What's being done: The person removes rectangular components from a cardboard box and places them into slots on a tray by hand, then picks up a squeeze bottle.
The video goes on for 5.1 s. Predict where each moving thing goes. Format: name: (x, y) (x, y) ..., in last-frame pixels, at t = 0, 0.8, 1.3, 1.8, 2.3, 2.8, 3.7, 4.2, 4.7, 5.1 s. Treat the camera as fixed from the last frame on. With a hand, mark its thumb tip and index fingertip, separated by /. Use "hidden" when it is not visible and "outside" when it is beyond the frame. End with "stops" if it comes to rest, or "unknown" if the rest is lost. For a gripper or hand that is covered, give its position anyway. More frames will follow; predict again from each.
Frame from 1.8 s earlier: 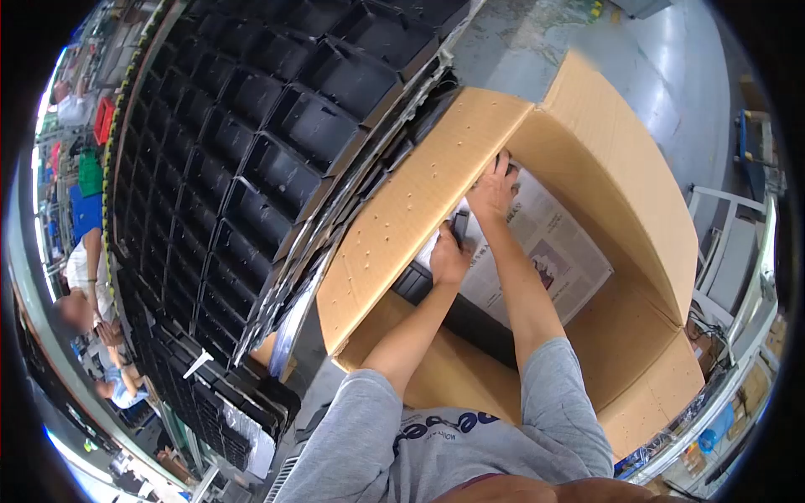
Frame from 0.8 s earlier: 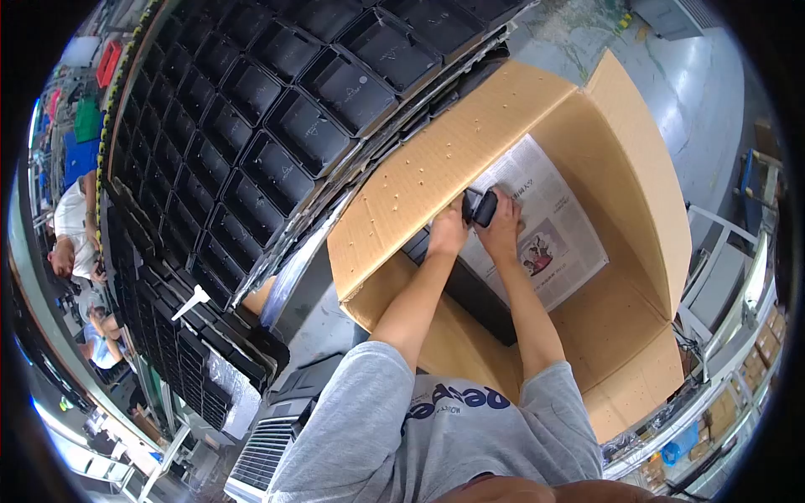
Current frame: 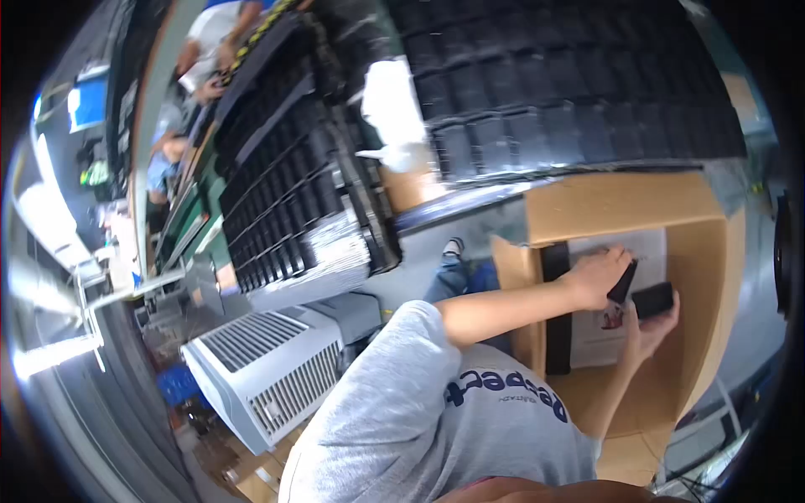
black rectangular component: (621, 282) (313, 252) (314, 247) (314, 247) (314, 247) (314, 247) (314, 247) (314, 247) (314, 247) hidden
black rectangular component: (652, 299) (330, 244) (333, 238) (333, 238) (333, 238) (333, 238) (333, 238) (333, 238) (333, 238) hidden
black rectangular component: hidden (464, 305) (607, 272) (515, 301) (322, 295) (329, 245) (316, 245) (316, 245) (316, 245) hidden
black rectangular component: hidden hidden hidden hidden (301, 316) (293, 320) (253, 326) (248, 313) (251, 304) (252, 303)
left hand: (602, 295)/(621, 259) (318, 281)/(290, 245) (329, 275)/(307, 241) (396, 346)/(383, 291) (314, 338)/(295, 290) (288, 331)/(292, 299) (257, 340)/(252, 315) (250, 320)/(246, 311) (257, 310)/(246, 307) (258, 308)/(250, 305)
right hand: (632, 308)/(671, 293) (329, 281)/(305, 246) (605, 277)/(628, 258) (497, 317)/(540, 272) (342, 322)/(321, 266) (343, 265)/(330, 229) (291, 306)/(275, 292) (281, 315)/(269, 302) (290, 322)/(282, 306) (305, 337)/(307, 290)

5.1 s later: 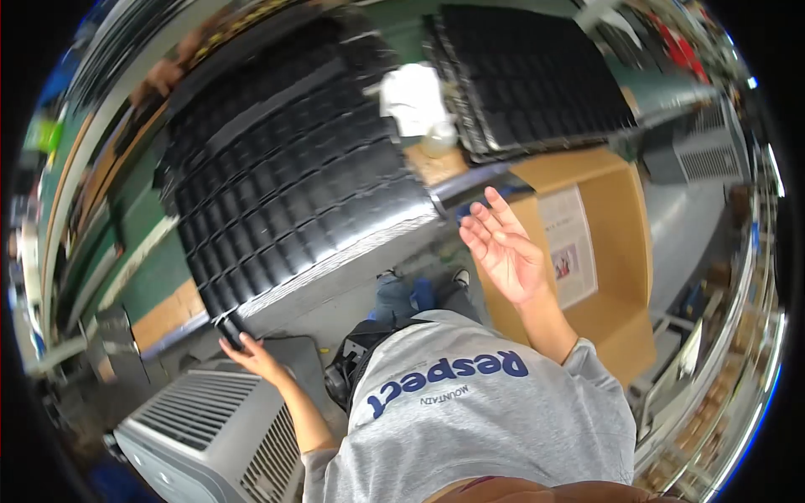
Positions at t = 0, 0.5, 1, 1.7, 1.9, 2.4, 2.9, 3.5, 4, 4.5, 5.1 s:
stack of black rectangular components: hidden (519, 237) (519, 237) (523, 239) (524, 240) (525, 237) (534, 230) (526, 228) (540, 232) (588, 240) (443, 218)
left hand: (244, 333)/(224, 337) (370, 301)/(356, 286) (586, 237)/(591, 229) (512, 222)/(515, 205) (515, 222)/(517, 205) (512, 219)/(520, 207) (522, 215)/(533, 207) (512, 213)/(523, 211) (522, 220)/(532, 213) (568, 231)/(583, 219) (405, 249)/(406, 189)
right hand: (495, 238)/(483, 194) (580, 277)/(585, 267) (602, 278)/(612, 265) (521, 267)/(535, 244) (520, 267)/(533, 245) (519, 260)/(534, 239) (523, 258)/(539, 236) (521, 248)/(536, 228) (533, 255)/(548, 230) (585, 269)/(600, 239) (487, 233)/(466, 189)

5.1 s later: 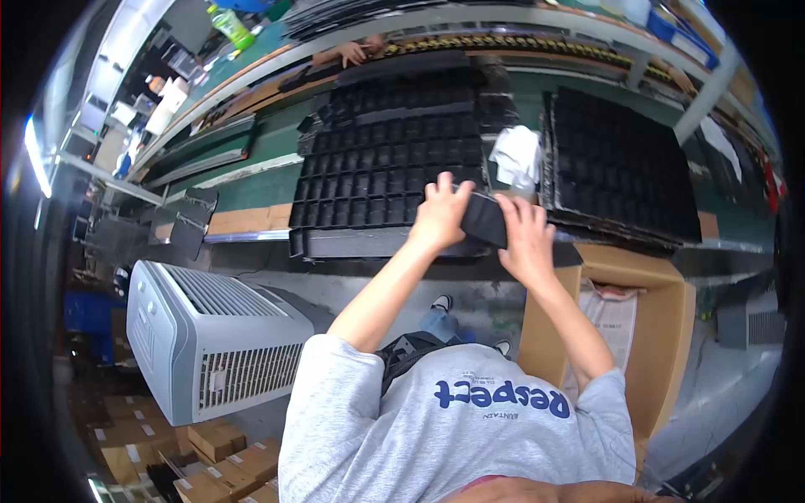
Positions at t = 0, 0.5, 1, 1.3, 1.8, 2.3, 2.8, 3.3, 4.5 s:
stack of black rectangular components: (483, 218) (396, 188) (376, 195) (377, 197) (421, 188) stops
left hand: (449, 232)/(467, 189) (350, 208)/(354, 172) (330, 210)/(331, 168) (331, 210)/(332, 174) (311, 267)/(307, 228) (307, 263)/(295, 228) (306, 263)/(292, 229) (299, 259)/(278, 230) (316, 263)/(316, 224)
right hand: (513, 248)/(504, 199) (405, 195)/(379, 164) (357, 205)/(342, 163) (351, 201)/(337, 166) (334, 251)/(320, 217) (324, 260)/(315, 226) (322, 259)/(317, 227) (314, 256)/(314, 223) (334, 263)/(332, 244)

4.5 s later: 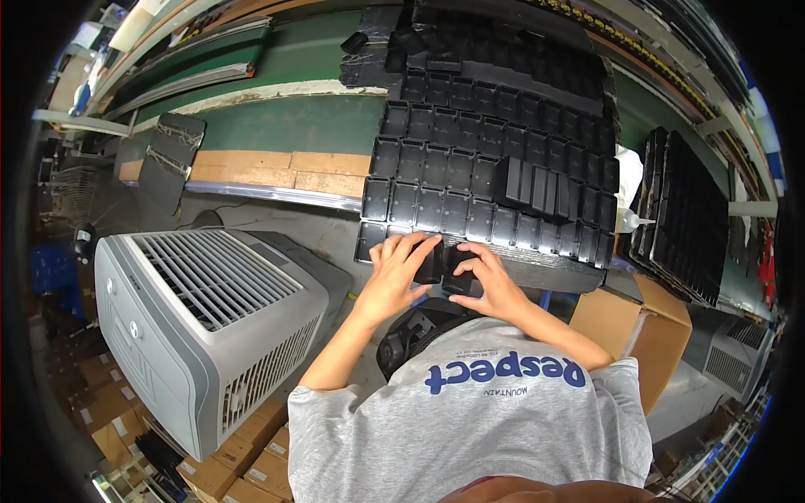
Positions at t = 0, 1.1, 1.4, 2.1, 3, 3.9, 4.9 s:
stack of black rectangular components: (533, 189) (533, 189) (533, 189) (534, 212) (572, 197) (581, 285) hidden
small stack of black rectangular components: (447, 267) (513, 274) (493, 267) hidden hidden hidden hidden
left hand: (423, 290)/(437, 239) (482, 301)/(501, 259) (468, 295)/(483, 259) (537, 241)/(557, 187) (527, 280)/(541, 238) (556, 309)/(573, 280) (587, 301)/(605, 272)
right hand: (457, 298)/(459, 273) (520, 300)/(525, 263) (502, 299)/(507, 279) (548, 239)/(555, 187) (552, 292)/(571, 256) (576, 310)/(588, 293) (639, 349)/(648, 346)

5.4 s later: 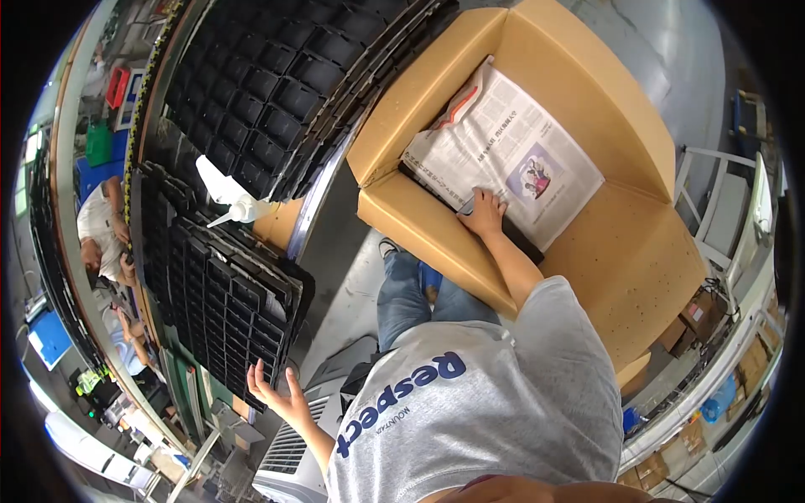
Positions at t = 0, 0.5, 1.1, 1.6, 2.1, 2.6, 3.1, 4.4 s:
black rectangular component: (468, 207) (463, 191) (453, 194) (481, 170) (370, 298) (352, 320) (350, 317) (336, 354)
left hand: (288, 371)/(261, 362) (302, 378)/(280, 368) (313, 377)/(297, 366) (314, 369)/(298, 357) (373, 302)/(363, 280) (345, 323)/(341, 316) (341, 321)/(337, 314) (332, 363)/(321, 351)
right hand: (463, 217)/(473, 193) (457, 197)/(466, 172) (445, 201)/(447, 181) (494, 157)/(480, 169) (379, 274)/(374, 279) (437, 149)/(435, 145) (491, 143)/(490, 142) (475, 199)/(468, 182)

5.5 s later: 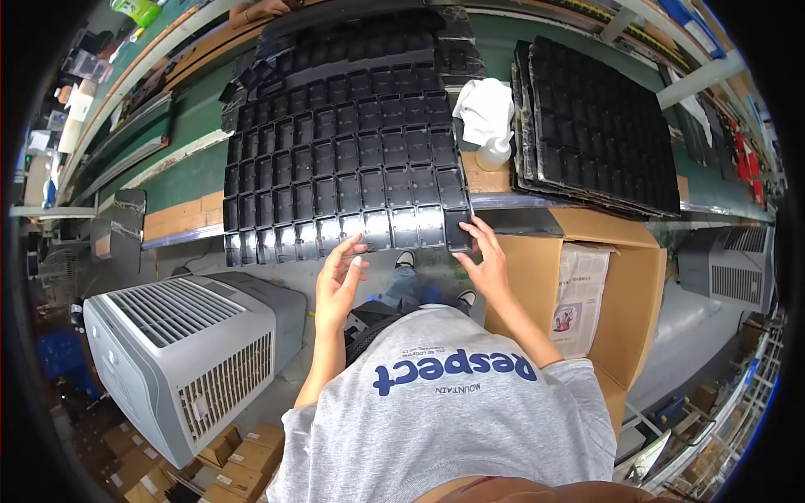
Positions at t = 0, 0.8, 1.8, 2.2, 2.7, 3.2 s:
translucent squeeze bottle: (493, 152) (493, 152) (493, 152) (493, 152) (492, 151) (527, 163)
black rectangular component: (459, 231) (460, 204) (452, 216) stops
left hand: (361, 263)/(358, 237) (366, 272)/(369, 252) (447, 269)/(458, 248) (449, 271)/(461, 247) (439, 275)/(449, 254) (436, 280)/(448, 261)
right hand: (456, 258)/(462, 227) (484, 216)/(498, 186) (463, 221)/(467, 196) (487, 180)/(511, 165) (479, 165)/(503, 149) (509, 182)/(533, 154)

